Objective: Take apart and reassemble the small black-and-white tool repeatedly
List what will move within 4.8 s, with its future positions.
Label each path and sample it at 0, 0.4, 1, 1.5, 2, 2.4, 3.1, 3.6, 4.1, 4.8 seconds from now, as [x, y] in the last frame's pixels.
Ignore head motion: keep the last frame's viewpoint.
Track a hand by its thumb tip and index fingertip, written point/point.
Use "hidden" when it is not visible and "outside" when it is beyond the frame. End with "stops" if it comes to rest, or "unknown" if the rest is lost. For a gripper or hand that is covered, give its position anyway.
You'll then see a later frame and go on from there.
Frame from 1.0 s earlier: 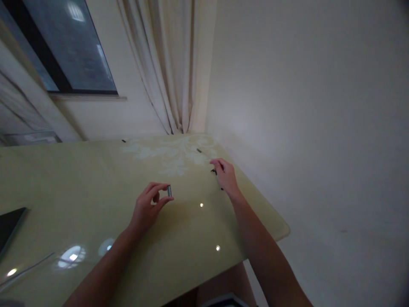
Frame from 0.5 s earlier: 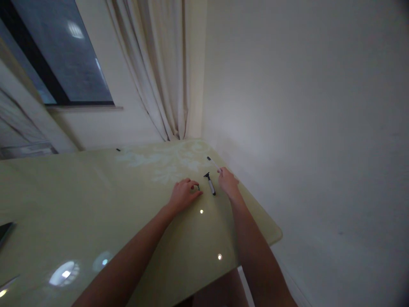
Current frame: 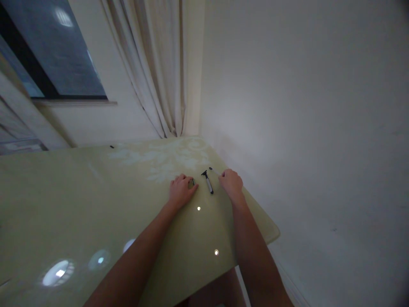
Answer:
black-and-white razor handle: [209, 183] [209, 183] [208, 182] [192, 186] [143, 194] [142, 196] stops
white toothbrush with dark bristles: [220, 177] [221, 181] [221, 181] [221, 180] [221, 180] [221, 180] [172, 185] [159, 189] [158, 193] [154, 194]
dark razor blade cartridge: [193, 182] [194, 182] [178, 188] [137, 194] [130, 195] [130, 196] [128, 196] [129, 196] [128, 197] [123, 199]
dark razor blade cartridge: [204, 173] [204, 173] [204, 173] [185, 178] [141, 184] stops
left hand: [196, 184]/[193, 180] [197, 185]/[193, 178] [180, 192]/[177, 185] [139, 196]/[136, 192] [130, 198]/[130, 194] [130, 199]/[130, 194] [128, 198]/[127, 194] [128, 199]/[127, 194] [126, 198]/[124, 191] [145, 198]/[139, 208]
right hand: [223, 176]/[222, 178] [222, 183]/[224, 180] [207, 176]/[209, 177] [191, 186]/[192, 184] [145, 191]/[148, 189] [167, 182]/[170, 178] [175, 191]/[172, 186] [161, 199]/[159, 193] [161, 196]/[161, 190] [171, 189]/[170, 190]

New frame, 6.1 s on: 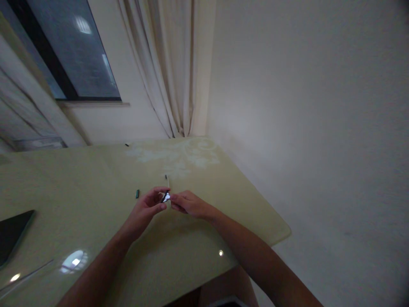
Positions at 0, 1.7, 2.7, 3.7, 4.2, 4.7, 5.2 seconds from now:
black-and-white razor handle: [172, 199] [198, 174] [180, 192] [178, 189] [175, 196] [181, 194] [184, 197]
dark razor blade cartridge: [137, 194] [137, 194] [171, 201] [168, 195] [166, 196] [170, 199] [168, 195]
dark razor blade cartridge: [164, 197] hidden [204, 182] stops
left hand: [169, 204]/[168, 191] [137, 200]/[136, 191] [174, 206]/[173, 193] [170, 200]/[169, 190] [168, 200]/[169, 191] [174, 207]/[172, 195] [167, 197]/[171, 194]
right hand: [171, 195]/[180, 210] [194, 170]/[192, 178] [171, 199]/[170, 201] [178, 188]/[171, 196] [175, 195]/[169, 204] [170, 204]/[172, 201] [174, 202]/[173, 198]

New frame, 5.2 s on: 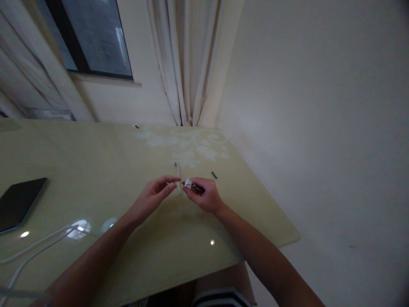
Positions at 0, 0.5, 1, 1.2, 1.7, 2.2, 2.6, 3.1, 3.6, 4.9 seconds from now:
black-and-white razor handle: [194, 187] [190, 196] [190, 186] [189, 187] [189, 187] [190, 188] [190, 188] [190, 189] [190, 189] [228, 167]
dark razor blade cartridge: [178, 182] [178, 191] [176, 183] [176, 185] [177, 186] [177, 186] [176, 187] [177, 188] [177, 188] [220, 164]
left hand: [177, 184]/[180, 182] [182, 195]/[183, 192] [178, 193]/[178, 178] [179, 194]/[178, 179] [179, 195]/[178, 180] [180, 195]/[178, 180] [179, 195]/[178, 180] [180, 196]/[179, 182] [180, 195]/[178, 183] [183, 190]/[171, 194]
right hand: [184, 190]/[182, 186] [184, 198]/[177, 189] [185, 190]/[183, 187] [185, 190]/[182, 187] [184, 190]/[179, 187] [185, 190]/[179, 187] [185, 191]/[179, 187] [185, 192]/[178, 187] [184, 192]/[178, 189] [223, 165]/[222, 169]

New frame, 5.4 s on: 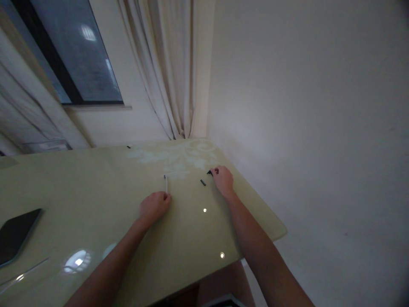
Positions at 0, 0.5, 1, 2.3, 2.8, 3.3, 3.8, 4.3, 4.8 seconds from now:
black-and-white razor handle: [215, 172] [213, 172] hidden [217, 180] stops
white toothbrush with dark bristles: [167, 190] [217, 162] hidden [184, 187] [184, 190] stops
dark razor blade cartridge: [203, 182] [203, 183] [190, 187] [182, 201] [170, 189] stops
left hand: [171, 193]/[167, 205] [202, 180]/[201, 182] [193, 190]/[189, 184] [185, 204]/[182, 194] [172, 195]/[173, 185] stops
right hand: [209, 169]/[212, 175] [213, 159]/[212, 170] unknown

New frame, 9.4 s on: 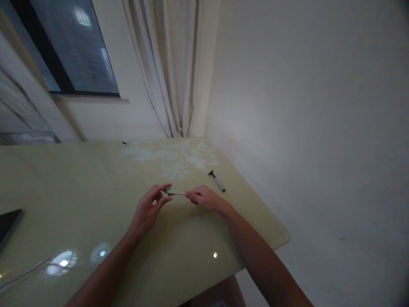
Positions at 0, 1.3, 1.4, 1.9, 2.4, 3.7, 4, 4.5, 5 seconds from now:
black-and-white razor handle: [218, 182] [218, 182] [218, 182] [218, 182] [218, 182] [218, 182] [215, 180] [177, 189] [159, 193]
white toothbrush with dark bristles: [186, 194] [186, 191] [186, 196] [185, 194] [222, 166] [225, 178] [229, 182] stops
dark razor blade cartridge: [210, 172] [210, 172] [210, 172] [210, 172] [210, 172] [210, 172] [210, 173] [169, 180] [154, 181]
dark razor blade cartridge: [169, 191] [171, 193] [170, 192] [169, 192] [193, 195] [199, 183] [153, 190] [148, 189] [139, 191]
left hand: [170, 195]/[171, 185] [171, 196]/[172, 188] [171, 196]/[172, 187] [170, 196]/[171, 188] [195, 199]/[193, 191] [200, 186]/[198, 183] [155, 191]/[155, 186] [147, 192]/[149, 187] [137, 193]/[140, 188]
right hand: [184, 193]/[197, 202] [184, 192]/[189, 202] [183, 193]/[188, 203] [183, 191]/[187, 201] [220, 166]/[217, 169] [218, 172]/[218, 175] [214, 178]/[213, 178] [176, 188]/[175, 186] [172, 180]/[175, 178]

